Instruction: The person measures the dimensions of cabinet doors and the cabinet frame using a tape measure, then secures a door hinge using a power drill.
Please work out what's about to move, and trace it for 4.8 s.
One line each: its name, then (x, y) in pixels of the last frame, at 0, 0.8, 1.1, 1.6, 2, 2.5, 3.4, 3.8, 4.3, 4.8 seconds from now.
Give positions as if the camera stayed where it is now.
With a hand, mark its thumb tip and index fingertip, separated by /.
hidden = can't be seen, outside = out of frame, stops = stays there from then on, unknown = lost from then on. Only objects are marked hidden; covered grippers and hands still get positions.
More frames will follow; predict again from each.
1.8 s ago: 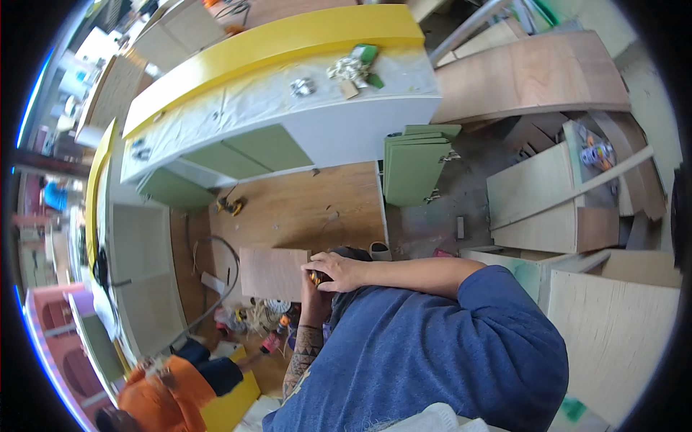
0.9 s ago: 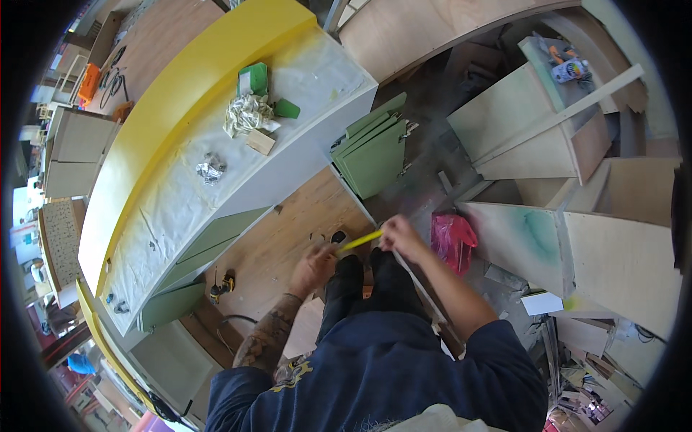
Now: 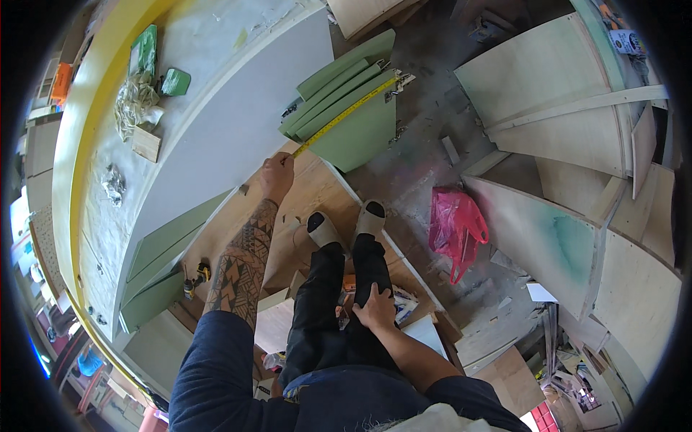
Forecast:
tape measure with yellow blade: (285, 161) (281, 161) (282, 160) (281, 160) (275, 162) (244, 180) (267, 160) stops
left hand: (289, 153)/(288, 152) (284, 151)/(285, 153) (286, 152)/(286, 153) (286, 151)/(286, 153) (281, 154)/(281, 154) (250, 170)/(251, 170) (273, 151)/(273, 152) stops
right hand: (355, 304)/(377, 281) (360, 301)/(381, 278) (361, 301)/(381, 278) (361, 300)/(380, 278) (363, 297)/(383, 272) (339, 130)/(337, 99) (359, 155)/(345, 116) stops

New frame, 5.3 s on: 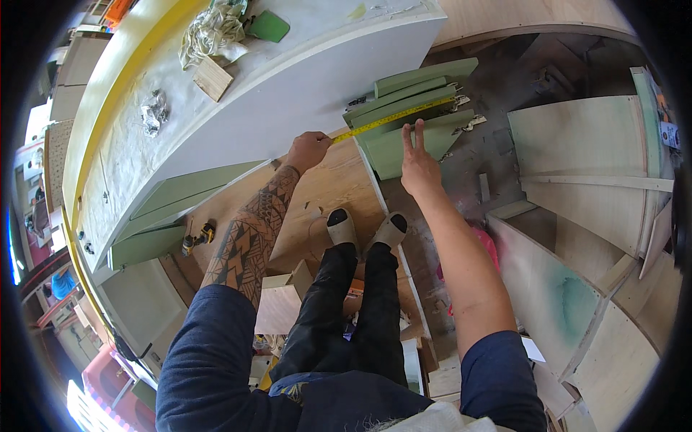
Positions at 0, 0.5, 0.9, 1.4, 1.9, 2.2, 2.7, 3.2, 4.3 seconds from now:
tape measure with yellow blade: (321, 141) (322, 143) (311, 142) (298, 238) (286, 266) (293, 267) (305, 259) (319, 184) (380, 140)
green hinged cabinet door: (418, 145) (416, 143) (412, 139) (410, 135) (408, 129) (411, 130) (414, 136) (428, 152) (437, 186)
green hinged cabinet door: (402, 112) (402, 112) (402, 112) (402, 112) (402, 112) (402, 112) (402, 112) (402, 112) (428, 150)
left hand: (330, 136)/(328, 136) (332, 138)/(329, 138) (322, 135)/(321, 135) (301, 228)/(303, 231) (288, 255)/(292, 257) (297, 256)/(300, 257) (310, 252)/(312, 251) (329, 181)/(326, 177) (395, 154)/(390, 144)
right hand: (416, 165)/(410, 123) (415, 161)/(410, 120) (413, 157)/(407, 114) (397, 141)/(395, 109) (398, 141)/(397, 106) (398, 142)/(398, 109) (408, 146)/(406, 118) (414, 184)/(413, 145) (419, 229)/(424, 190)

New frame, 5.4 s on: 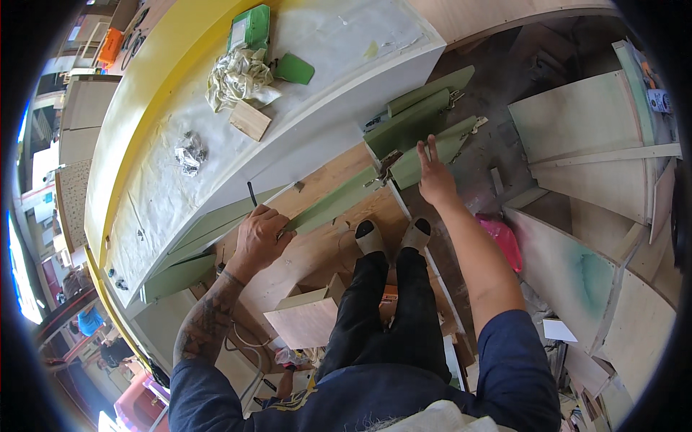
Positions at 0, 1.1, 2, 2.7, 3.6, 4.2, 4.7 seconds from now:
tape measure with yellow blade: (272, 225) (239, 214) (361, 272) (312, 200) (330, 175) (329, 174) (321, 171)
green hinged cabinet door: (432, 154) (410, 144) (410, 144) (410, 144) (410, 144) (410, 144) (417, 140)
green hinged cabinet door: (330, 205) (286, 196) (289, 186) stops
left hand: (291, 232)/(283, 228) (256, 210)/(250, 200) (371, 274)/(354, 250) (319, 195)/(317, 193) (336, 170)/(333, 171) (338, 169)/(336, 169) (328, 165)/(326, 164)
right hand: (428, 175)/(421, 137) (308, 171)/(316, 153) (366, 260)/(367, 258) (406, 268)/(418, 256) (403, 306)/(420, 287) (403, 305)/(420, 287) (398, 146)/(401, 117)

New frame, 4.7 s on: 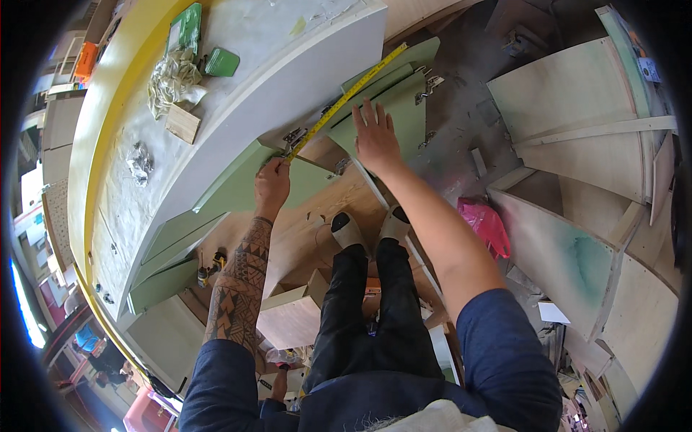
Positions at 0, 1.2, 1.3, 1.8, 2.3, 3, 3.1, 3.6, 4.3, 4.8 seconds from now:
tape measure with yellow blade: (280, 166) (284, 169) (283, 169) (282, 171) (283, 171) (281, 173) (282, 171) (280, 173) (299, 135) (288, 131)
left hand: (286, 159)/(285, 158) (288, 161)/(287, 162) (287, 160)/(286, 162) (286, 163)/(288, 166) (285, 163)/(288, 168) (283, 165)/(284, 169) (285, 165)/(286, 169) (282, 166)/(285, 170) (304, 127)/(300, 130) (298, 123)/(296, 124)
right hand: (361, 132)/(361, 100) (381, 148)/(368, 115) (381, 149)/(368, 115) (380, 146)/(366, 114) (381, 147)/(366, 114) (376, 146)/(363, 114) (379, 147)/(363, 113) (379, 147)/(362, 112) (380, 156)/(369, 122) (374, 159)/(367, 125)

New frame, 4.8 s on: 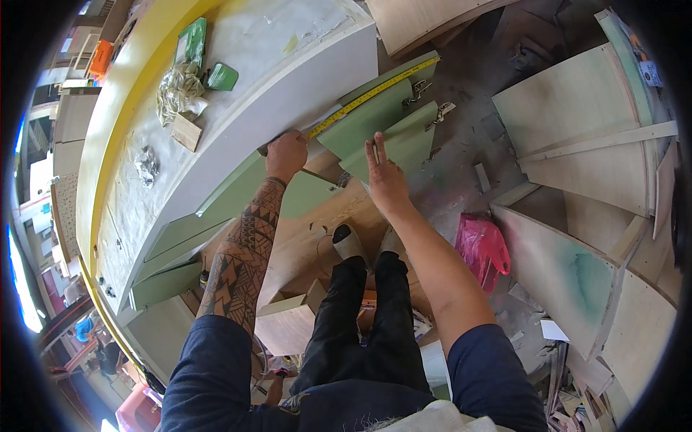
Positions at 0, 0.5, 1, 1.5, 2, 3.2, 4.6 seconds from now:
tape measure with yellow blade: (295, 141) (298, 141) (298, 141) (318, 150) (337, 138) (228, 278) (239, 234)
green hinged cabinet door: (394, 147) (398, 146) (399, 145) (406, 152) (434, 193) (432, 174) (374, 118)
green hinged cabinet door: (365, 121) (365, 121) (365, 121) (365, 121) (385, 139) (304, 226) (268, 215)
left hand: (305, 135)/(304, 135) (305, 135)/(304, 135) (303, 135)/(301, 135) (332, 153)/(323, 144) (347, 140)/(342, 124) (260, 279)/(248, 276) (245, 235)/(245, 228)
right hand: (378, 172)/(372, 139) (382, 172)/(374, 137) (377, 171)/(371, 139) (383, 171)/(381, 147) (415, 210)/(427, 196) (442, 169)/(440, 168) (291, 201)/(300, 177)

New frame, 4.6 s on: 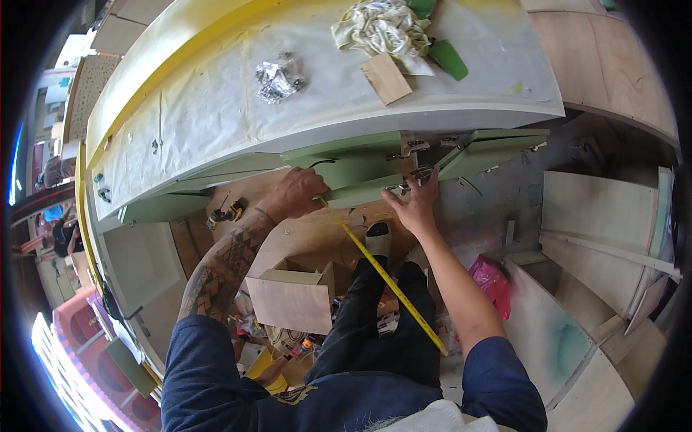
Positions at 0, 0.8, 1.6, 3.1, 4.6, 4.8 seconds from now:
tape measure with yellow blade: (315, 197) (298, 188) (301, 179) (284, 179) (313, 348) (323, 294)
green hinged cabinet door: (363, 192) (352, 175) (355, 178) (346, 173) (361, 177) (361, 177)
left hand: (321, 200)/(324, 192) (304, 173)/(295, 164) (303, 163)/(292, 156) (292, 166)/(289, 165) (314, 338)/(317, 335) (311, 279)/(318, 277)
right hand: (386, 189)/(402, 169) (399, 155)/(415, 137) (396, 154)/(406, 145) (386, 153)/(397, 146) (376, 255)/(376, 240) (288, 200)/(283, 182)

